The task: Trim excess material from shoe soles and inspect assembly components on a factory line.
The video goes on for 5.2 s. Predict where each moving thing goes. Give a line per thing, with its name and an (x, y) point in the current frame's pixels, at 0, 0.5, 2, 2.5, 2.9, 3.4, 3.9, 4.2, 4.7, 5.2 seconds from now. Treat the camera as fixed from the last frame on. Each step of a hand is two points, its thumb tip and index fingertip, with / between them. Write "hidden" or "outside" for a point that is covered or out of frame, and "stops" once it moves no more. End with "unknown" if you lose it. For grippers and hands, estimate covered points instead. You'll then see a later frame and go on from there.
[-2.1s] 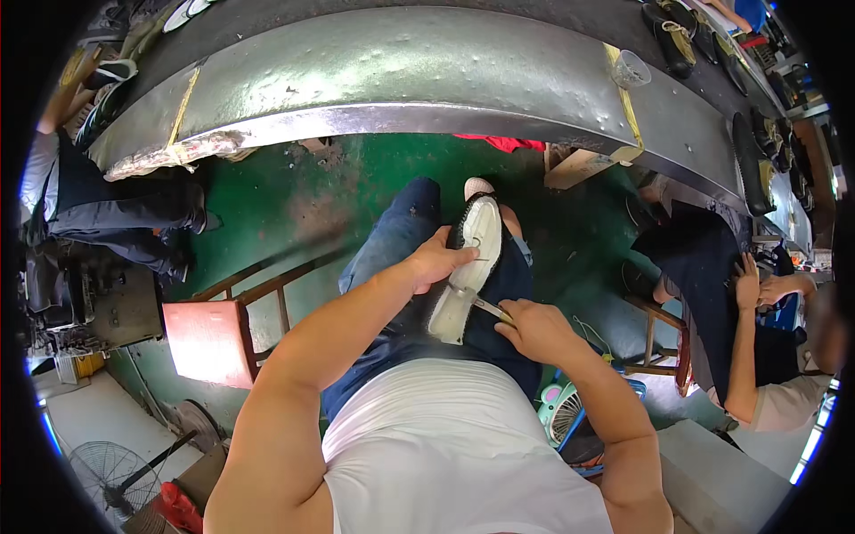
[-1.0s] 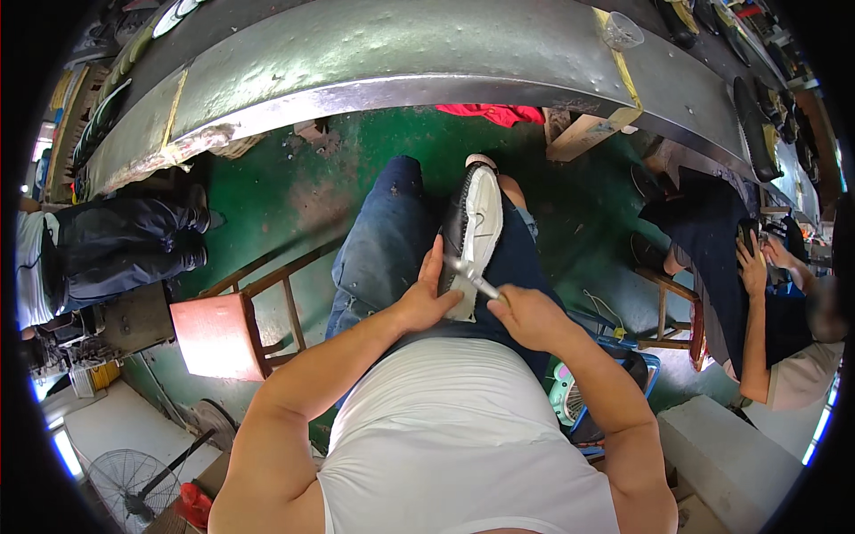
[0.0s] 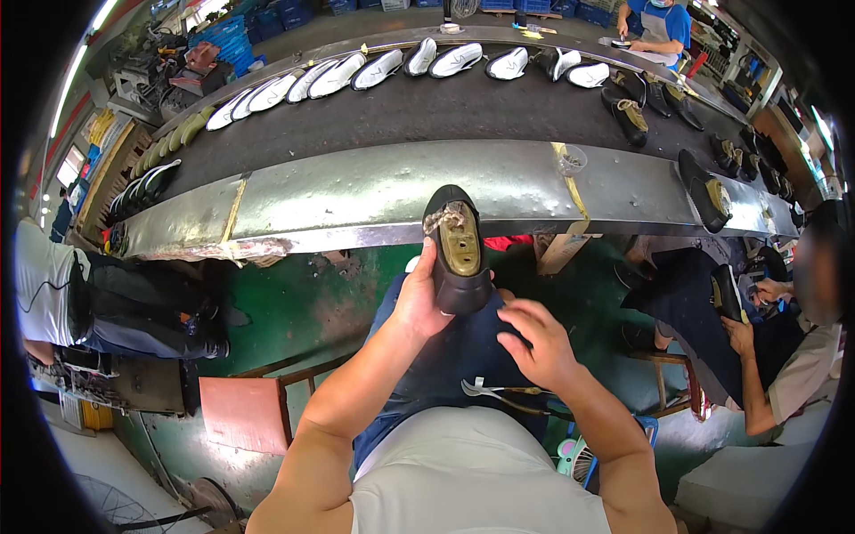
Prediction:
metal lasting pliers: (497, 392) (497, 392) (497, 392) (497, 392) (497, 392) (497, 392) (497, 393) (531, 349) (470, 328) (461, 315)
black shoe with white sole: (457, 250) (449, 234) (601, 101) (605, 96) (609, 104) (610, 115) stops
black shoe with white sole: (508, 63) (508, 63) (508, 63) (524, 64) (427, 131) (371, 185) (397, 238) (442, 337) stops
black shoe with white sole: (457, 60) (457, 60) (457, 60) (481, 53) (398, 114) (308, 164) (304, 186) stops
left hand: (428, 238)/(470, 239) (446, 270)/(474, 246) (458, 79)/(449, 75) (514, 72)/(489, 73) (384, 139)/(364, 141) (369, 193)/(343, 161) (407, 203)/(395, 174) (443, 320)/(431, 282) (433, 307)/(432, 283) (432, 300)/(429, 284)
right hand: (500, 339)/(503, 312) (476, 313)/(473, 299) (599, 145)/(618, 138) (594, 145)/(617, 136) (602, 142)/(622, 134) (502, 374)/(506, 360) (521, 410)/(512, 390) (528, 378)/(527, 370) (474, 348)/(461, 351) (461, 339)/(468, 349)

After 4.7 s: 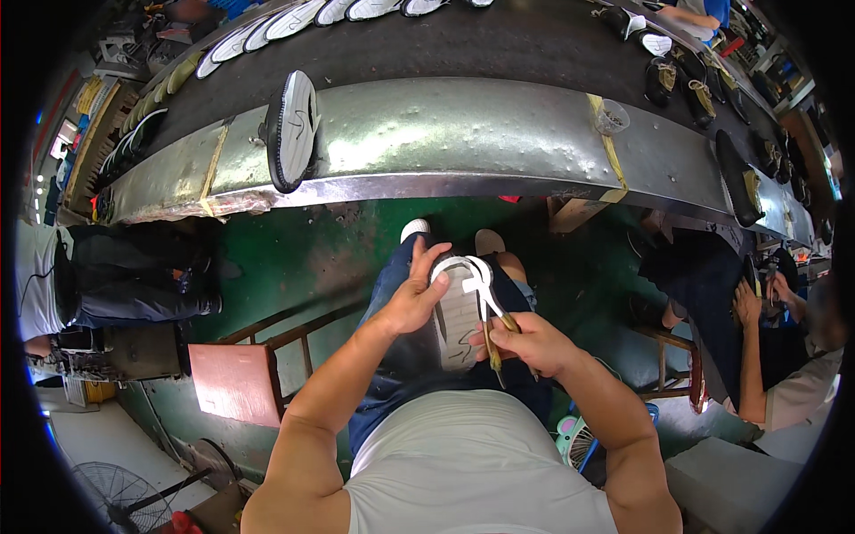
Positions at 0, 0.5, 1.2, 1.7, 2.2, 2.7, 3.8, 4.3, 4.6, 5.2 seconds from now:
metal lasting pliers: (490, 310) (479, 290) (471, 280) (484, 288) (493, 262) (509, 324) (500, 318) (518, 291) (497, 289) (537, 333)
black shoe with white sole: (461, 314) (452, 312) (449, 307) (453, 309) (449, 306) (474, 314) (479, 305) (478, 301) (479, 304) (485, 292)
left hand: (446, 278)/(445, 247) (444, 266)/(441, 246) (436, 266)/(435, 245) (442, 265)/(440, 246) (437, 295)/(426, 267) (451, 340)/(454, 285) (451, 310)/(447, 297) (470, 316)/(474, 286) (473, 333)/(475, 299) (446, 323)/(446, 267)
right hand: (492, 331)/(476, 331) (476, 316)/(482, 327) (475, 301)/(486, 300) (499, 306)/(507, 303) (475, 300)/(497, 287) (497, 334)/(502, 317) (510, 335)/(518, 318) (519, 321)/(527, 326) (503, 304)/(517, 306) (528, 361)/(526, 354)

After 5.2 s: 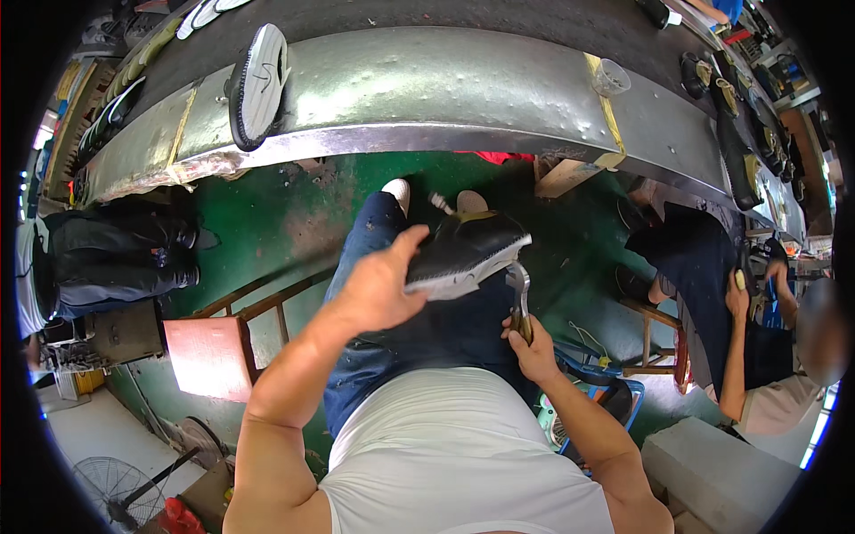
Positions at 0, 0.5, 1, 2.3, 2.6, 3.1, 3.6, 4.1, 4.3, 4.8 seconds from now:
metal lasting pliers: (521, 302) (520, 294) (490, 287) (486, 296) (517, 262) (508, 283) (468, 310) (483, 329) (480, 333) (490, 344)
black shoe with white sole: (465, 256) (457, 284) (466, 280) (459, 281) (465, 281) (461, 284) (457, 286) (465, 282) stops
left hand: (422, 290)/(422, 228) (476, 249)/(463, 233) (451, 278)/(441, 279) (464, 254)/(460, 242) (473, 255)/(467, 250) (474, 264)/(472, 259) (470, 264)/(465, 260) (462, 290)/(458, 257) (465, 287)/(454, 251) (451, 326)/(437, 279)
right hand: (511, 332)/(509, 323) (515, 324)/(511, 319) (508, 313)/(503, 286) (489, 314)/(478, 322) (527, 273)/(514, 289) (517, 312)/(518, 317) (491, 331)/(497, 317) (491, 348)/(499, 349) (499, 356)/(503, 348) (505, 361)/(507, 368)

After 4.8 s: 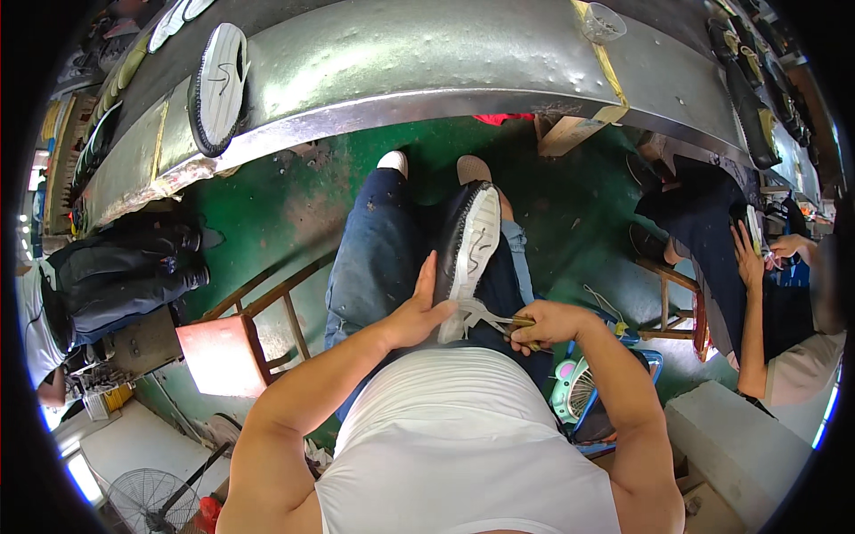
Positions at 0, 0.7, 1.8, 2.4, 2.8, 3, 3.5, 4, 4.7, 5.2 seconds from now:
metal lasting pliers: (494, 320) (485, 236) (505, 317) stops
black shoe with white sole: (468, 258) (453, 254) (406, 146) (402, 144) (434, 114) (418, 113) (396, 117) (393, 127) (410, 100) outside
left hand: (452, 305)/(434, 255) (451, 291)/(423, 244) (350, 143)/(448, 127) (356, 159)/(451, 133) (392, 62)/(423, 28) (401, 45)/(429, 26) (350, 65)/(414, 71) (354, 101)/(399, 95) (383, 137)/(348, 89) (221, 104)/(207, 102)
right hand: (511, 338)/(514, 345) (486, 244)/(491, 265) (455, 270)/(479, 193) (439, 268)/(472, 205) (443, 208)/(476, 73) (429, 201)/(463, 78) (449, 114)/(427, 79) (486, 140)/(453, 122) (435, 193)/(451, 112) (487, 54)/(488, 34)

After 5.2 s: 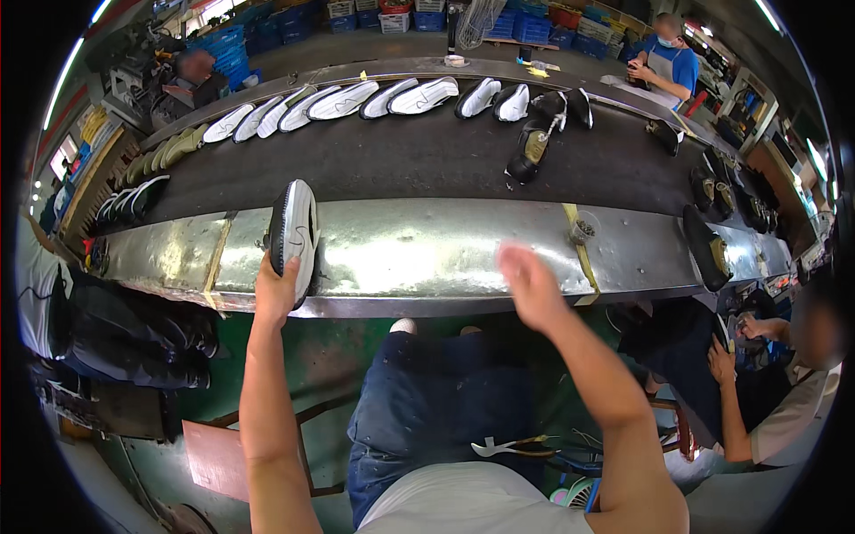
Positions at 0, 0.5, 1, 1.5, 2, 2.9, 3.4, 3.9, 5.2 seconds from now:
metal lasting pliers: (508, 449) (509, 454) (520, 455) (491, 412) (457, 391) (481, 368) (493, 402) (491, 424) (480, 378)
black shoe with white sole: (294, 240) (449, 388) (471, 418) (460, 413) (435, 409) (458, 413) (462, 408) (479, 405) (465, 398)
left hand: (295, 258)/(278, 247) (409, 428)/(400, 391) (512, 391)/(497, 357) (459, 385)/(456, 351) (425, 372)/(423, 350) (458, 418)/(454, 372) (438, 424)/(446, 386) (462, 435)/(450, 397) (458, 417)/(459, 386)
right hand: (504, 267)/(505, 248) (515, 469)/(525, 447) (532, 477)/(533, 458) (493, 441)/(481, 434) (463, 408)/(466, 400) (465, 412)/(479, 376) (477, 429)/(488, 409) (509, 439)/(507, 415) (486, 396)/(493, 390)

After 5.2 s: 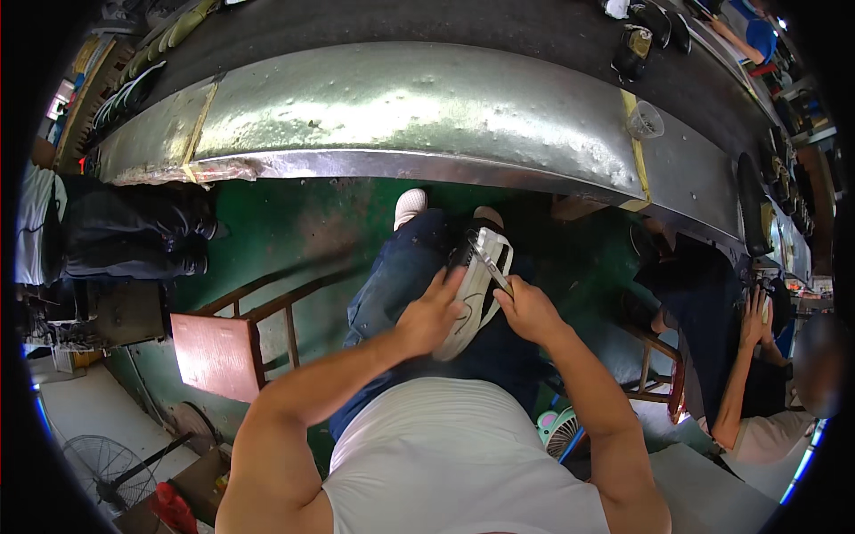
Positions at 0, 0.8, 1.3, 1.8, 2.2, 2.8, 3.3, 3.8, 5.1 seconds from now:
metal lasting pliers: (493, 270) (544, 319) (510, 323) (500, 298) (491, 310) (501, 278) (491, 341) (497, 355) (638, 244)
black shoe with white sole: (472, 291) (469, 291) (477, 308) (472, 306) (468, 302) (477, 309) (477, 308) (482, 307) (442, 234)
left hand: (461, 312)/(466, 274) (511, 246)/(494, 224) (466, 298)/(461, 294) (457, 268)/(475, 278) (470, 270)/(468, 264) (492, 283)/(477, 268) (498, 289)/(470, 269) (486, 310)/(469, 269) (398, 299)/(400, 223)
right hand: (496, 293)/(505, 286) (530, 342)/(531, 330) (514, 342)/(515, 315) (513, 322)/(520, 317) (482, 337)/(482, 344) (513, 298)/(528, 310) (509, 362)/(508, 331) (506, 379)/(510, 373) (628, 281)/(639, 265)

